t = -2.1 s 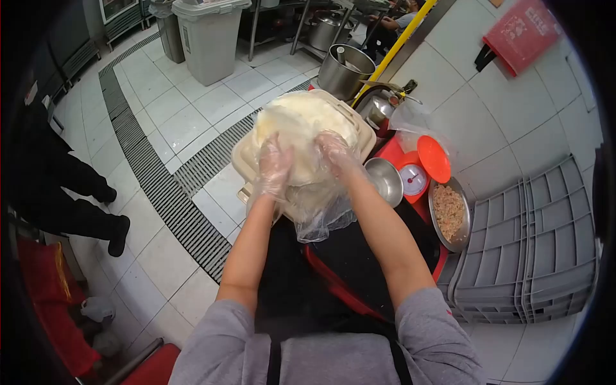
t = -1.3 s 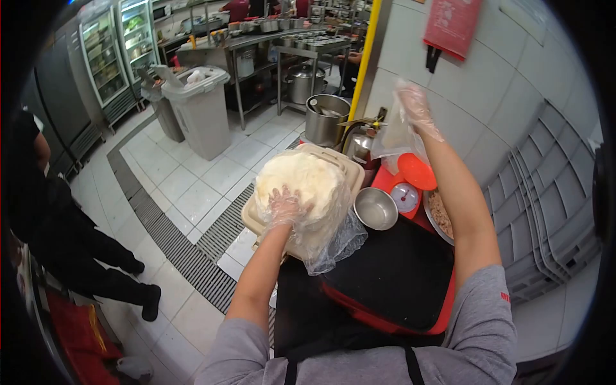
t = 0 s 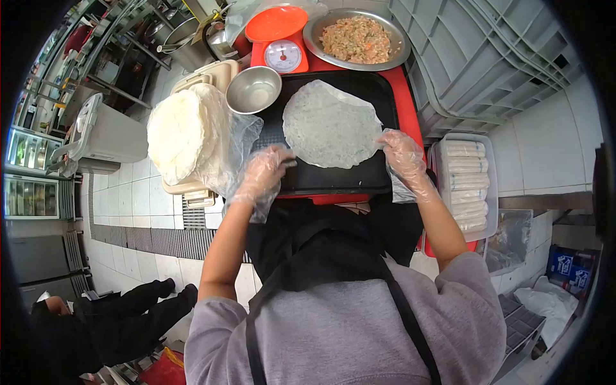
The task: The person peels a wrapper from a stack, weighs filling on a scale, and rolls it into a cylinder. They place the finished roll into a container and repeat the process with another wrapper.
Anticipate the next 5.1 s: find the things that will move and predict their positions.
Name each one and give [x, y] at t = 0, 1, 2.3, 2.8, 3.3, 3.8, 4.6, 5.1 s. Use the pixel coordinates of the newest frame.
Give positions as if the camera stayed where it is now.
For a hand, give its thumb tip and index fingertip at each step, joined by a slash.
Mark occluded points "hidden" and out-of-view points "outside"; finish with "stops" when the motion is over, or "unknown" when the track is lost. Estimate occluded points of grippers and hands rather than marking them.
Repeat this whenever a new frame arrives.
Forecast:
thin round translucent wrapper: [332, 125] [334, 143] stops
portion of minced filling: hidden hidden hidden hidden [364, 33] [356, 8] [269, 23] [274, 24]
left hand: [285, 171]/[294, 160] [307, 109]/[299, 97] [348, 83]/[324, 62] [340, 54]/[327, 60] [337, 62]/[332, 66] [296, 130]/[287, 136] [294, 131]/[288, 133] [294, 131]/[289, 131]
right hand: [386, 149]/[380, 142] [373, 130]/[376, 113] [364, 36]/[369, 28] [326, 36]/[341, 20] [352, 30]/[353, 28] [350, 15]/[351, 11] [253, 27]/[257, 25] outside

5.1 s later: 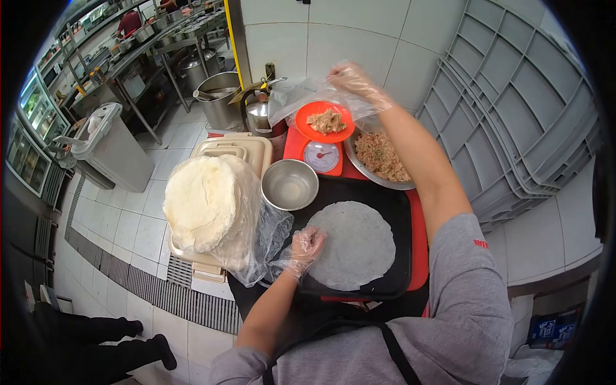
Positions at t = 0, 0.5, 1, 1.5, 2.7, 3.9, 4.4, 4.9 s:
portion of minced filling: [325, 121] [325, 121] [323, 125] [322, 125] [321, 123] [327, 125] [318, 127] [356, 179]
right hand: [325, 81]/[328, 80] [377, 130]/[378, 125] [337, 134]/[340, 124] [345, 88]/[342, 89] [323, 130]/[331, 120] [369, 109]/[370, 108] [303, 124]/[317, 124] [343, 181]/[348, 184]

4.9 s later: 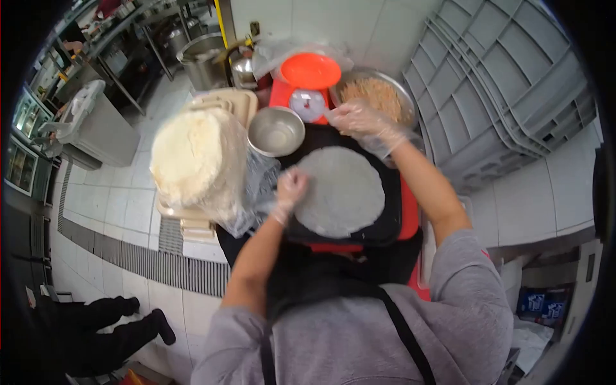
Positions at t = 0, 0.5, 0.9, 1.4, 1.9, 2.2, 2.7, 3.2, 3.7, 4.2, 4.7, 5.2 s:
portion of minced filling: [342, 119] [342, 194] [335, 196] [335, 200] [335, 201] [335, 201] [315, 202] [308, 204] [323, 201] [332, 200] [342, 201] [337, 201]
left hand: [306, 175]/[302, 178] [330, 182]/[332, 166] [325, 206]/[324, 194] [333, 208]/[335, 193] [308, 208]/[306, 195] [281, 199]/[285, 203] [306, 212]/[308, 202] [304, 213]/[303, 200] [316, 214]/[314, 192] [332, 216]/[332, 192] [343, 213]/[342, 196] [361, 210]/[362, 195]
right hand: [329, 122]/[334, 125] [359, 178]/[358, 175] [352, 203]/[350, 195] [342, 210]/[339, 193] [367, 189]/[364, 184] [377, 180]/[374, 182] [321, 205]/[321, 201] [308, 211]/[312, 197] [333, 211]/[330, 194] [346, 213]/[340, 198] [362, 206]/[362, 204] [392, 193]/[388, 193]

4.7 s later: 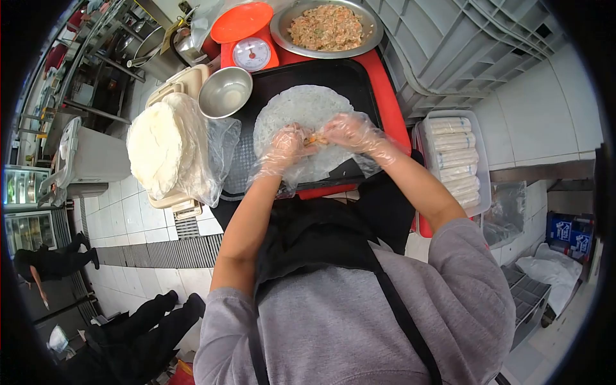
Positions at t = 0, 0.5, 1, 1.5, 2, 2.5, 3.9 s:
left hand: [315, 153]/[311, 135] [336, 145]/[333, 129] [344, 145]/[342, 125] [344, 138]/[342, 128] [337, 132]/[330, 117] [345, 141]/[344, 127] [333, 145]/[329, 127]
right hand: [332, 140]/[332, 138] [366, 118]/[361, 120] [359, 132]/[359, 124] [358, 132]/[362, 126] [373, 134]/[369, 115] [353, 133]/[354, 125] [345, 138]/[338, 125]

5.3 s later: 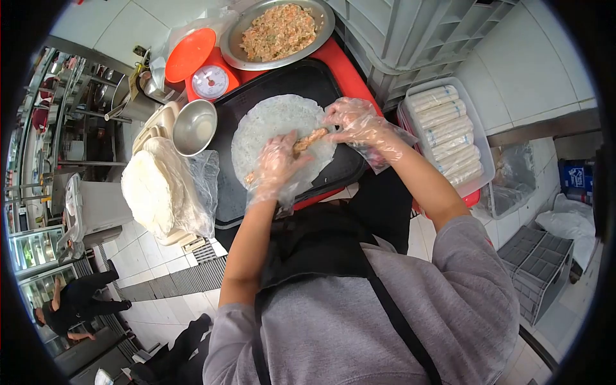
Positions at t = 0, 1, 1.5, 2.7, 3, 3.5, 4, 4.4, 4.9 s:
portion of minced filling: [294, 151] [273, 161] [268, 166] [263, 170] [276, 161] [285, 154] [283, 157] [289, 154] [283, 156]
left hand: [306, 152]/[297, 134] [231, 194]/[227, 195] [266, 177]/[263, 164] [258, 184]/[246, 164] [276, 169]/[271, 155] [292, 160]/[288, 146] [310, 149]/[307, 133] [312, 149]/[307, 136] [272, 175]/[265, 161]
right hand: [333, 140]/[325, 121] [280, 162]/[273, 155] [275, 166]/[273, 156] [284, 169]/[278, 155] [284, 163]/[281, 147] [320, 147]/[313, 134] [346, 115]/[349, 119] [323, 144]/[315, 130] [312, 150]/[309, 139]

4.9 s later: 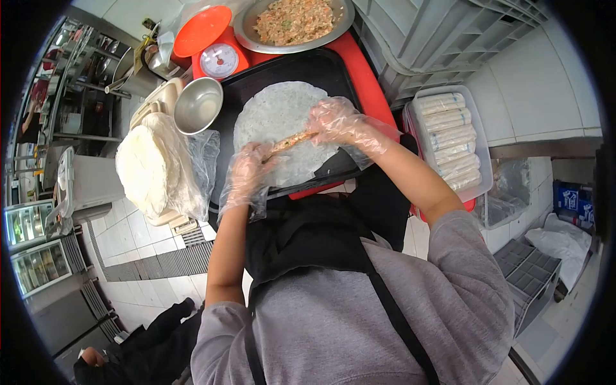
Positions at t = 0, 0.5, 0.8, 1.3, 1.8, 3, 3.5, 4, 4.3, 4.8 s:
thin round translucent wrapper: [286, 133] [286, 133] [286, 134] [286, 113] [282, 110] [283, 115] [282, 114] [283, 114] [280, 117] [286, 112]
left hand: [274, 162]/[268, 146] [249, 176]/[238, 159] [282, 183]/[287, 171] [260, 121]/[255, 124] [261, 155]/[254, 143] [313, 132]/[308, 123] [267, 151]/[262, 141] [252, 162]/[245, 152] [249, 161]/[242, 154] [285, 146]/[279, 136]
right hand: [318, 140]/[316, 128] [294, 154]/[288, 138] [337, 139]/[337, 130] [331, 122]/[329, 123] [264, 147]/[257, 142] [326, 124]/[326, 115] [315, 123]/[320, 118] [258, 155]/[259, 149] [297, 136]/[299, 133] [294, 136]/[296, 130]

